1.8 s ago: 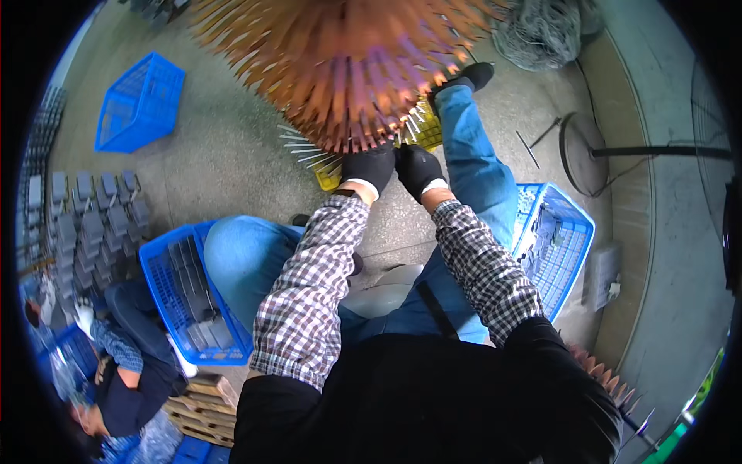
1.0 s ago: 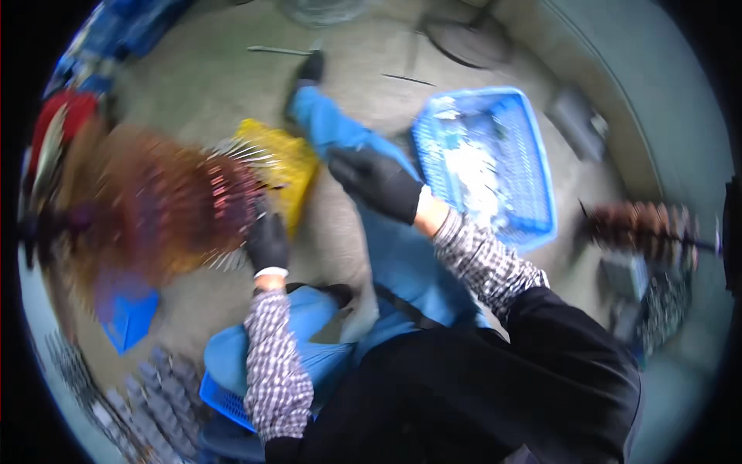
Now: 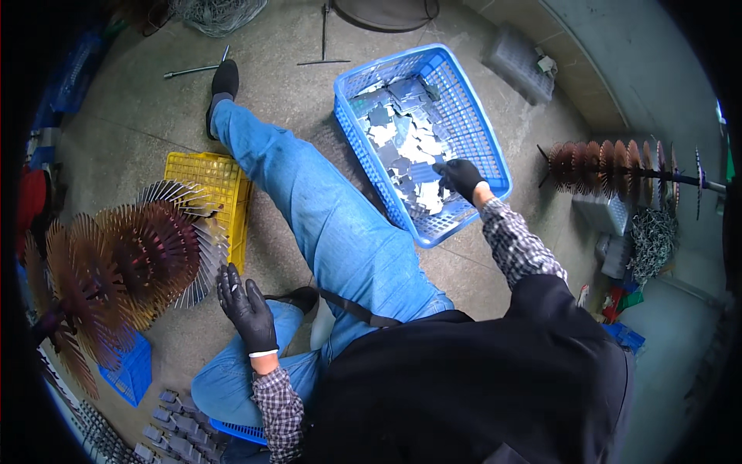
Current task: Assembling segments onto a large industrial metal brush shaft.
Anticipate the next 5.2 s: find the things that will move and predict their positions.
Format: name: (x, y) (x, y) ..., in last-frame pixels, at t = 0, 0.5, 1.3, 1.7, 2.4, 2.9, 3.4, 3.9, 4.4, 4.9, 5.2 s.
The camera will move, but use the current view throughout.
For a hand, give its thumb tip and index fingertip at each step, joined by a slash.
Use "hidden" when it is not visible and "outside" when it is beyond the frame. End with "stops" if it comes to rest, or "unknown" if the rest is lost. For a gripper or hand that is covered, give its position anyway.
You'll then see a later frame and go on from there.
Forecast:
notched grey metal plate: (423, 173) (248, 240) (246, 254) (223, 222) (219, 218) (218, 219) (220, 219) (217, 221) (220, 219) (216, 220) (214, 222)
left hand: (253, 285)/(236, 266) (260, 267)/(263, 251) (247, 271)/(233, 256) (233, 267)/(216, 256) (233, 271)/(218, 261) (235, 272)/(219, 261) (232, 273)/(217, 263) (234, 272)/(220, 262) (235, 272)/(222, 263) (232, 270)/(217, 260) (229, 258)/(208, 251)
right hand: (439, 170)/(444, 180) (277, 239)/(283, 253) (268, 257)/(277, 249) (237, 229)/(245, 224) (229, 225)/(236, 222) (230, 226)/(240, 222) (230, 225)/(239, 221) (228, 226)/(241, 223) (229, 224)/(240, 222) (227, 225)/(238, 221) (222, 227)/(236, 223)

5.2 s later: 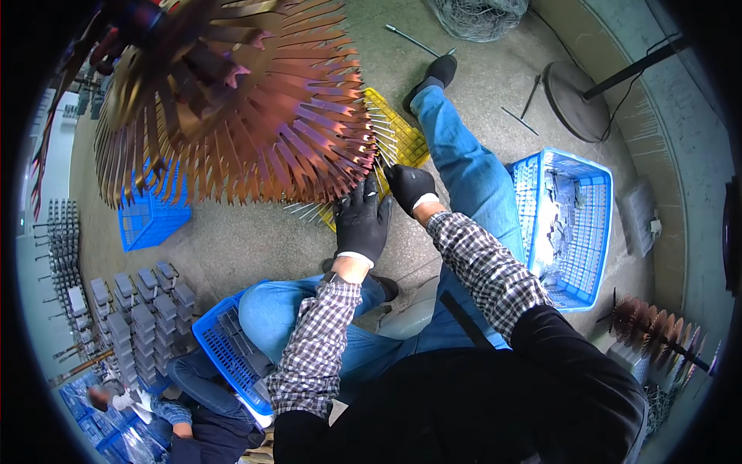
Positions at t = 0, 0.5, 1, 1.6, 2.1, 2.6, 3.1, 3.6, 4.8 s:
copper-coloured spiked rack shaft: (253, 104) (275, 114) (296, 134) (291, 130) (264, 108) (244, 105) (231, 109) (251, 107) (232, 87)
notched grey metal plate: (383, 164) (386, 162) (386, 163) (385, 162) (380, 162) (373, 166) (372, 163) (480, 147) hidden
left hand: (390, 202)/(375, 181) (383, 174)/(376, 172) (377, 165)/(371, 161) (374, 166)/(368, 151) (376, 167)/(369, 157) (370, 175)/(362, 165) (373, 178)/(367, 168) (344, 180)/(339, 166) (353, 218)/(354, 212)
right hand: (389, 174)/(399, 180) (392, 172)/(403, 178) (391, 170)/(404, 177) (391, 170)/(402, 177) (388, 174)/(394, 175) (383, 179)/(388, 180) (377, 180)/(384, 182) (479, 161)/(483, 147) (526, 245)/(528, 245)

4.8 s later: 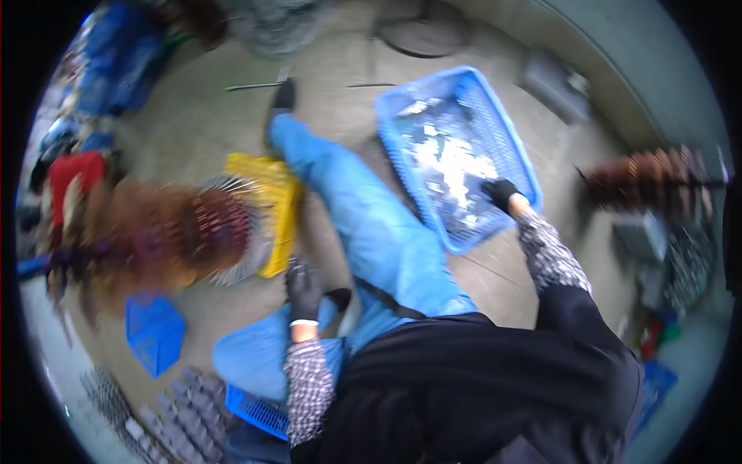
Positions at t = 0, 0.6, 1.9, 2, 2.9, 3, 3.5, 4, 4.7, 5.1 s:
copper-coloured spiked rack shaft: (156, 232) (156, 232) (156, 232) (156, 232) (156, 217) (157, 217) (157, 214) (164, 207) (159, 190) (166, 194)
notched grey metal plate: hidden (379, 190) (264, 228) (264, 228) (265, 226) (265, 227) (262, 224) (259, 224) (264, 219) (267, 222)
left hand: (321, 264)/(319, 259) (327, 244)/(333, 226) (243, 269)/(242, 262) (244, 267)/(237, 259) (249, 257)/(233, 243) (249, 257)/(232, 242) (251, 251)/(234, 237) (250, 245)/(238, 226) (248, 246)/(240, 229) (252, 243)/(245, 223)
right hand: (498, 191)/(501, 189) (407, 207)/(393, 183) (269, 228)/(275, 238) (268, 226)/(274, 236) (268, 227)/(273, 233) (268, 227)/(273, 232) (261, 237)/(275, 240) (258, 238)/(276, 237) (265, 235)/(282, 236) (272, 240)/(278, 241)

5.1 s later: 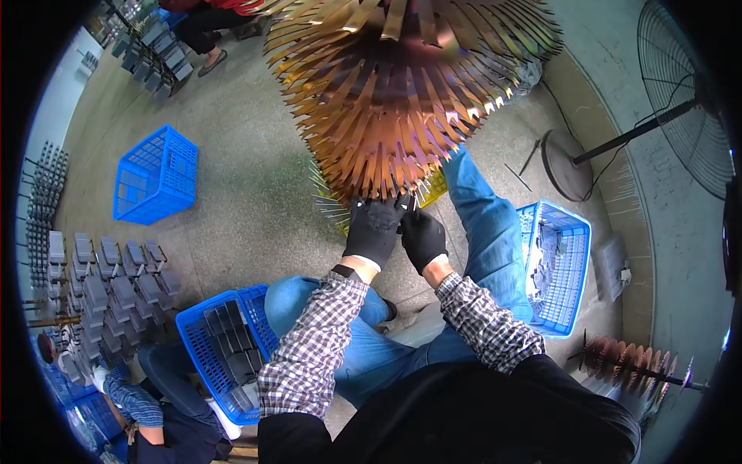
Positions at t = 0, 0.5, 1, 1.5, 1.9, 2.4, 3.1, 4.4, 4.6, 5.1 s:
copper-coloured spiked rack shaft: (383, 93) (359, 93) (322, 88) (326, 99) (325, 98) (315, 98) (339, 99) (334, 66) (339, 61) (333, 56)
left hand: (396, 209)/(405, 188) (393, 211)/(403, 191) (376, 214)/(394, 189) (402, 212)/(414, 187) (403, 211)/(412, 186) (400, 211)/(411, 184) (410, 209)/(422, 185) (366, 146)/(367, 140) (352, 133)/(358, 118) (362, 136)/(372, 120)
right hand: (407, 220)/(406, 225) (404, 220)/(405, 219) (408, 218)/(409, 217) (423, 215)/(423, 212) (421, 216)/(423, 211) (417, 216)/(417, 211) (421, 215)/(421, 215) (515, 192)/(515, 185) (488, 211)/(486, 206) (446, 281)/(437, 277)

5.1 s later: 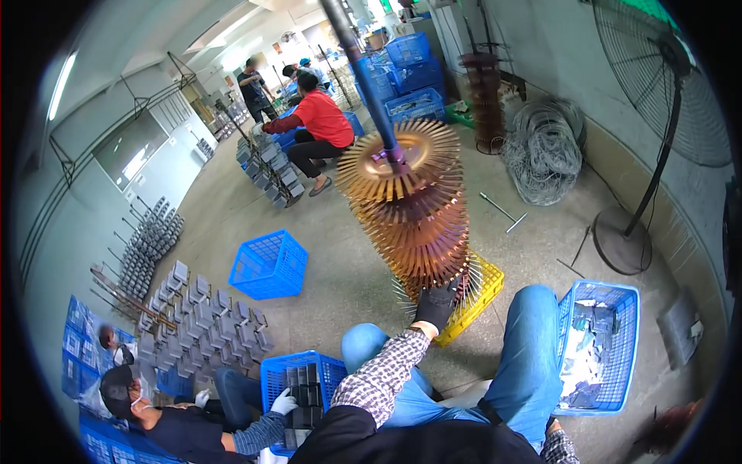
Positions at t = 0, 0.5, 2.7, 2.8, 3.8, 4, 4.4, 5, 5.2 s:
copper-coloured spiked rack shaft: (415, 215) (418, 221) (432, 247) (406, 250) (393, 248) (411, 243) (388, 263) (405, 268) (410, 258)
yellow plastic crate: (470, 296) (470, 296) (495, 319) (482, 314) stops
notched grey metal plate: hidden hidden hidden hidden hidden hidden hidden (588, 382) (605, 368)
left hand: (452, 296)/(459, 279) (453, 305)/(460, 291) (427, 313)/(428, 319) (401, 314)/(399, 312) (383, 314)/(391, 306) (402, 311)/(410, 300) (403, 333)/(405, 318) (394, 329)/(405, 323) (397, 345)/(416, 344)
right hand: (538, 423)/(530, 421) (550, 457)/outside (521, 294)/(518, 291) (532, 279)/(530, 269) (544, 348)/(560, 346) (555, 358)/(574, 352) (565, 365)/(572, 363) (599, 386)/(596, 389) (618, 375)/(614, 375)

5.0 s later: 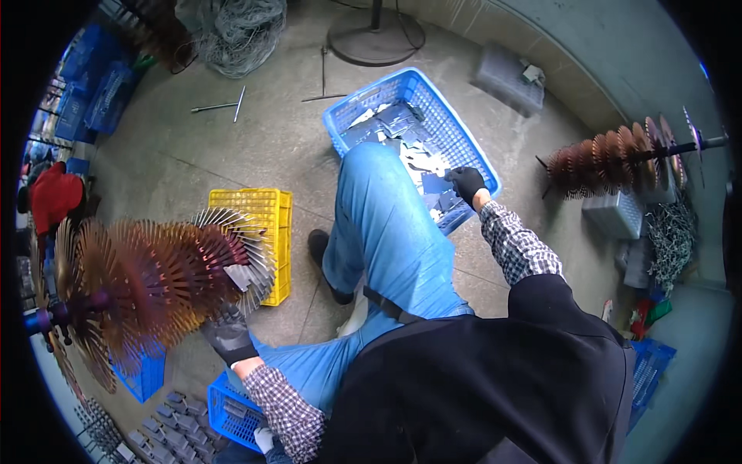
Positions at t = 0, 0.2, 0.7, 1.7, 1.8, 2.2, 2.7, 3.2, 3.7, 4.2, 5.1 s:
copper-coloured spiked rack shaft: (151, 282) (139, 279) (139, 279) (139, 279) (139, 279) (134, 278) (132, 275) (135, 266) (141, 262) (143, 259) (138, 298)
notched grey metal plate: (436, 182) (443, 164) (288, 275) (258, 247) (256, 249) (253, 256) (249, 258) (245, 252) (243, 249) (242, 254) (222, 281)
left hand: (214, 315)/(213, 301) (225, 334)/(235, 313) (286, 289)/(284, 275) (253, 320)/(235, 304) (252, 319)/(234, 302) (251, 310)/(230, 293) (250, 304)/(228, 286) (246, 293)/(231, 275) (238, 277)/(226, 256) (239, 277)/(226, 257) (219, 302)/(198, 280)
right hand: (452, 179)/(451, 183) (466, 162)/(460, 165) (315, 265)/(315, 267) (263, 241)/(277, 251) (260, 244)/(274, 253) (260, 254)/(270, 259) (257, 258)/(269, 264) (255, 262)/(264, 259) (254, 259)/(261, 256) (253, 265)/(253, 258) (378, 211)/(387, 201)

